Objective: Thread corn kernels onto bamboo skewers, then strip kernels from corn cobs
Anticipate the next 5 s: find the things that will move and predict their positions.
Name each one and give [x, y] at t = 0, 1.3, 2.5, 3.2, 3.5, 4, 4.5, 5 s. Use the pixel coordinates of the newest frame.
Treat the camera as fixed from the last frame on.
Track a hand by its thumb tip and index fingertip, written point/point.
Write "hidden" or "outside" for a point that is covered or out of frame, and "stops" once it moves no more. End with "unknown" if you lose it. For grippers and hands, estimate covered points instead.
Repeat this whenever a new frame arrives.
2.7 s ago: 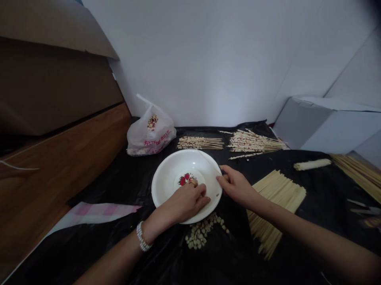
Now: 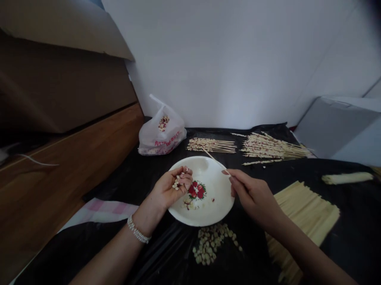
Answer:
thin bamboo skewer: [229, 173] [213, 214] [222, 197] [222, 197] [222, 197] [221, 198] stops
handful of corn kernels: [181, 181] [187, 186] stops
left hand: [185, 170]/[183, 168] [188, 173]/[194, 169] [192, 173]/[194, 168] [193, 173]/[194, 166] [193, 172]/[194, 166] [194, 174]/[194, 166] [195, 173]/[196, 169] [193, 171]/[194, 169]
right hand: [231, 179]/[221, 174] [213, 214]/[206, 222] [219, 198]/[208, 201] [220, 196]/[210, 201] [219, 197]/[209, 201] [219, 199]/[208, 201] [218, 199]/[208, 200] [218, 200]/[210, 207]

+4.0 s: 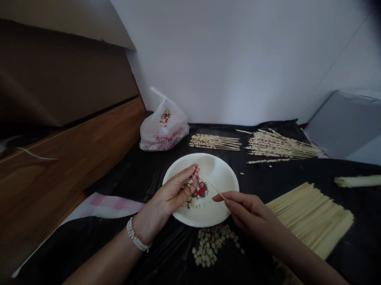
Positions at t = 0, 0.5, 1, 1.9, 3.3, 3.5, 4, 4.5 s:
thin bamboo skewer: [224, 199] [224, 199] [223, 201] [220, 200] [221, 205] [220, 209] [220, 212] [221, 212]
handful of corn kernels: [189, 182] [191, 183] [189, 181] [184, 181] [181, 178] stops
left hand: [196, 172]/[196, 163] [197, 171]/[198, 167] [195, 169]/[196, 167] [192, 168]/[194, 166] [189, 168]/[188, 161] [185, 165]/[186, 158] stops
right hand: [222, 201]/[210, 202] [221, 201]/[210, 200] [221, 201]/[212, 208] [220, 202]/[213, 214] [222, 209]/[215, 218] [220, 214]/[215, 225] stops

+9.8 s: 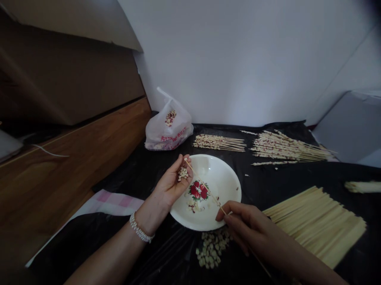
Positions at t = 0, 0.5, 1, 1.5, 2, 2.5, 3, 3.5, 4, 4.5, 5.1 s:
thin bamboo skewer: [223, 211] [220, 212] [225, 211] [233, 203] [238, 199] [235, 200] [231, 203] [229, 199] [230, 191] [233, 191] [234, 193]
handful of corn kernels: [183, 173] [184, 175] [184, 175] [183, 175] [185, 175] [184, 175] [185, 176] [199, 190] [213, 199] [191, 179] [191, 181]
left hand: [184, 160]/[187, 156] [187, 161]/[188, 157] [185, 160]/[187, 157] [187, 162]/[187, 155] [189, 162]/[190, 157] [187, 162]/[189, 157] [190, 163]/[191, 158] [208, 175]/[209, 169] [224, 184]/[229, 183] [192, 173]/[200, 168] [195, 170]/[199, 162]
right hand: [220, 214]/[218, 226] [218, 216]/[216, 228] [221, 211]/[215, 224] [233, 205]/[224, 214] [241, 206]/[227, 207] [236, 206]/[223, 205] [230, 204]/[224, 218] [229, 203]/[220, 209] [228, 197]/[223, 205] [232, 194]/[223, 198] [233, 196]/[225, 203]

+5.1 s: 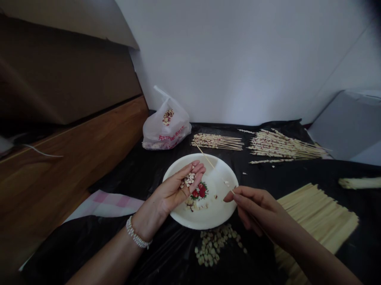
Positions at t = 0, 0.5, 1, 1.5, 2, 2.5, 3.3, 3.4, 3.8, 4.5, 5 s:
thin bamboo skewer: [232, 191] [230, 196] [231, 212] [231, 213] [231, 213] [231, 214] [228, 210] [228, 210] [227, 206] [228, 208] [223, 195]
handful of corn kernels: [189, 180] [182, 180] [180, 178] [181, 177] [181, 176] [181, 176] [182, 177] [182, 177] [186, 179] [186, 180] [197, 191]
left hand: [193, 169]/[197, 161] [188, 165]/[190, 160] [187, 166]/[186, 158] [188, 165]/[189, 159] [185, 163]/[187, 158] [186, 164]/[186, 158] [186, 163]/[188, 158] [186, 163]/[187, 157] [190, 166]/[192, 159] [192, 165]/[192, 158] [207, 179]/[209, 174]
right hand: [231, 194]/[223, 201] [233, 203]/[226, 214] [229, 216]/[227, 229] [229, 217]/[225, 230] [228, 216]/[225, 228] [229, 218]/[226, 230] [224, 213]/[226, 229] [224, 213]/[225, 228] [225, 210]/[225, 223] [224, 209]/[223, 223] [221, 203]/[223, 216]

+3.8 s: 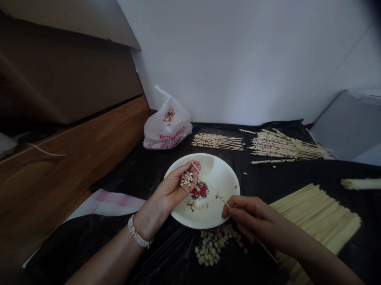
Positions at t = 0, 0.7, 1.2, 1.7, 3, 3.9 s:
thin bamboo skewer: [228, 206] [229, 208] [223, 194] [231, 191] [231, 207] [225, 212]
handful of corn kernels: [187, 179] [186, 179] [197, 191] [190, 180] [185, 178] [182, 179]
left hand: [191, 166]/[193, 159] [192, 164]/[193, 158] [208, 178]/[210, 173] [192, 173]/[198, 168] [188, 169]/[191, 161] [191, 170]/[189, 159]
right hand: [226, 209]/[226, 223] [225, 208]/[224, 223] [221, 202]/[223, 215] [226, 193]/[223, 202] [228, 209]/[224, 222] [223, 219]/[222, 232]

